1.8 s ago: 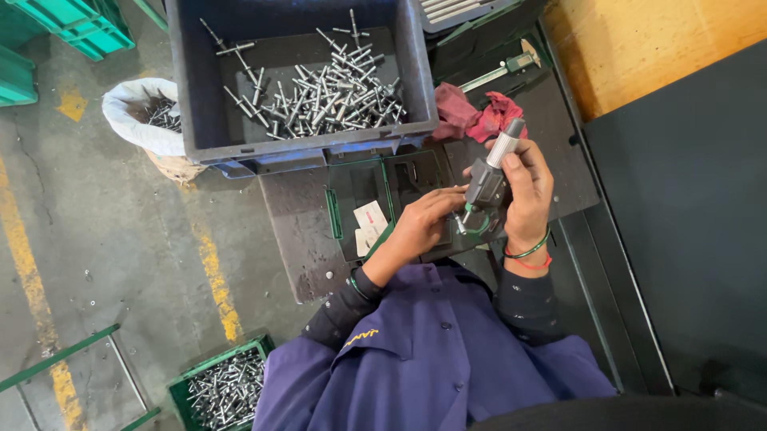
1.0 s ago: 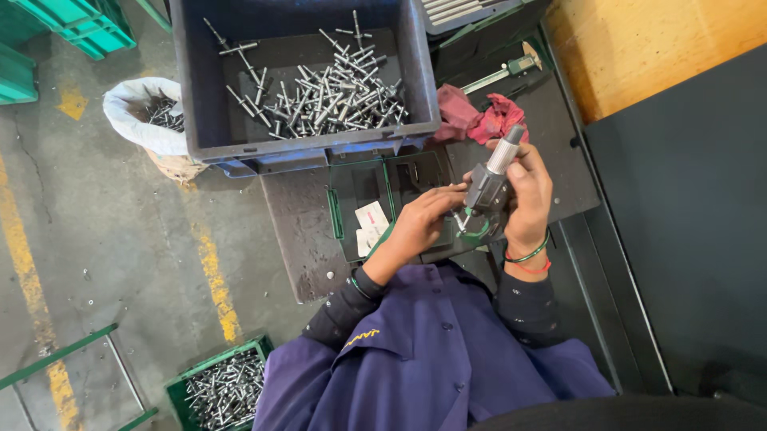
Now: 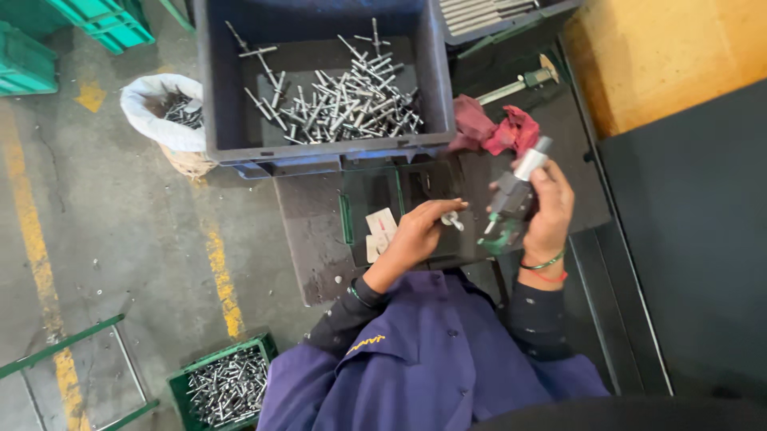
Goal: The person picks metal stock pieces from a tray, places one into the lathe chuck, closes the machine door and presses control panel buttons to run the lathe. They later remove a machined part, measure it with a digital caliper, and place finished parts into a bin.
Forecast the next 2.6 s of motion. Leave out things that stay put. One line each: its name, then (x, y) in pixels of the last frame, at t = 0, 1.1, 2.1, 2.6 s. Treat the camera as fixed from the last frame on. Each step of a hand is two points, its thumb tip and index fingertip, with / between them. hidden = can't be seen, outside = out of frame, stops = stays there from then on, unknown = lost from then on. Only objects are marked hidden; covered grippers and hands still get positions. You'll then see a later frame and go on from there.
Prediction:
grey and green digital micrometer: (513, 195) (469, 186) (472, 180) (472, 180)
left hand: (438, 223)/(462, 203) (324, 107)/(320, 95) (331, 84)/(326, 83) outside
right hand: (539, 174)/(519, 171) (479, 187)/(482, 180) (493, 303)/(497, 295) outside

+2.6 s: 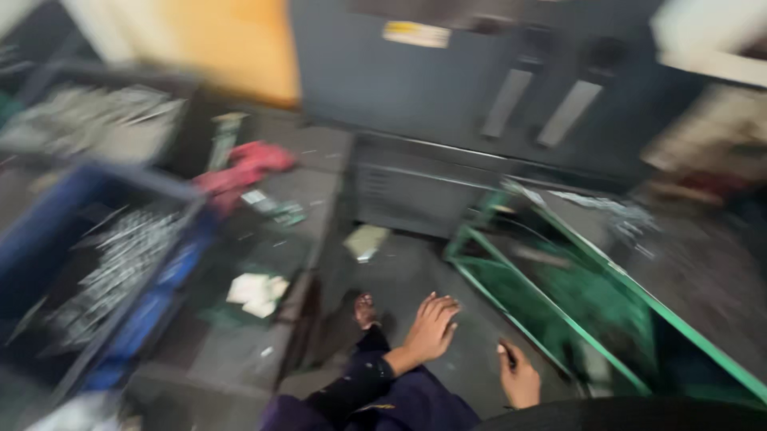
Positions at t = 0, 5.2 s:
right hand: (500, 345)/(503, 337) outside

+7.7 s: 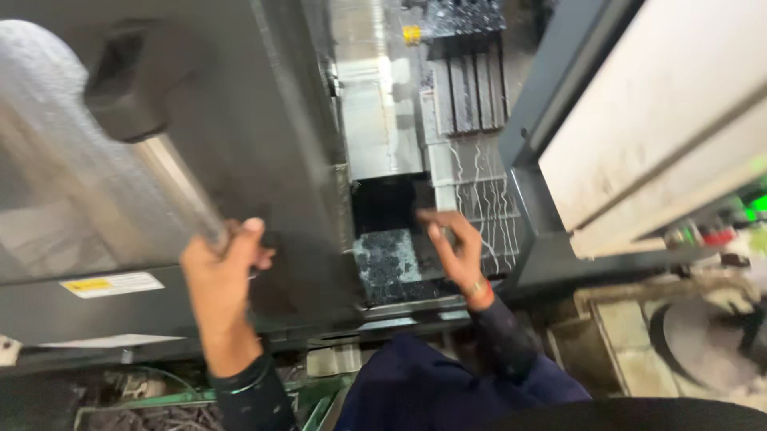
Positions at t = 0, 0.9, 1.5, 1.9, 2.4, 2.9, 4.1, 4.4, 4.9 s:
grey sliding lathe door with window: (132, 180) (3, 225) outside outside outside (12, 241) (147, 205) (211, 170) (305, 150)
dark metal stock rod: (427, 217) (353, 86) (349, 91) (347, 95) (339, 87) (340, 88) hidden hidden hidden
machined steel rod: hidden (339, 84) (347, 83) (356, 79) hidden hidden hidden hidden hidden
left hand: (254, 222)/(250, 240) (53, 276)/(55, 290) (49, 279)/(53, 296) (49, 276)/(54, 296) (49, 278)/(54, 299) (55, 280)/(59, 301) (178, 222)/(167, 225) (347, 208)/(335, 215) (509, 208)/(494, 214)
right hand: (433, 228)/(428, 217) (342, 77)/(342, 74) (359, 87)/(351, 68) (353, 85)/(361, 66) (343, 108)/(342, 81) (342, 112)/(341, 83) (627, 288)/(665, 278) (644, 252)/(687, 234) (522, 353)/(532, 335)

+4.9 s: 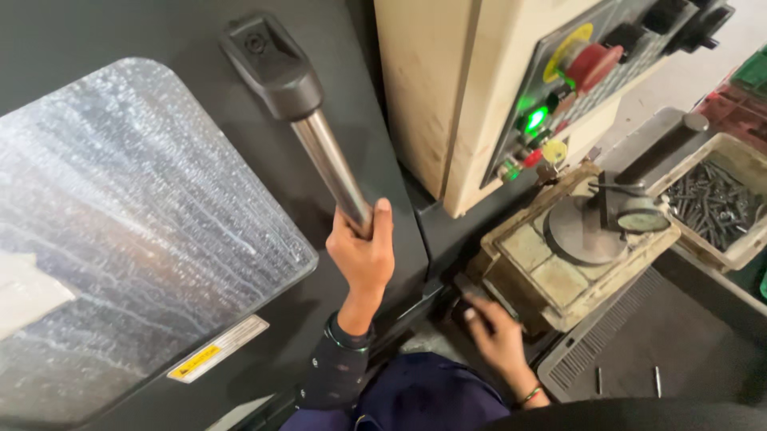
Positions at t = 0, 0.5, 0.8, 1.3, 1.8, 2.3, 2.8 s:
grey sliding lathe door with window: (192, 227) (167, 245) (212, 244) (212, 244) (212, 244) hidden hidden
machined steel rod: hidden hidden (356, 389) outside outside hidden hidden
left hand: (379, 204)/(371, 214) (387, 224)/(361, 213) (316, 358)/(290, 355) outside outside outside outside
right hand: (466, 312)/(467, 293) (386, 352)/(383, 345) (365, 400)/(356, 397) outside outside outside outside

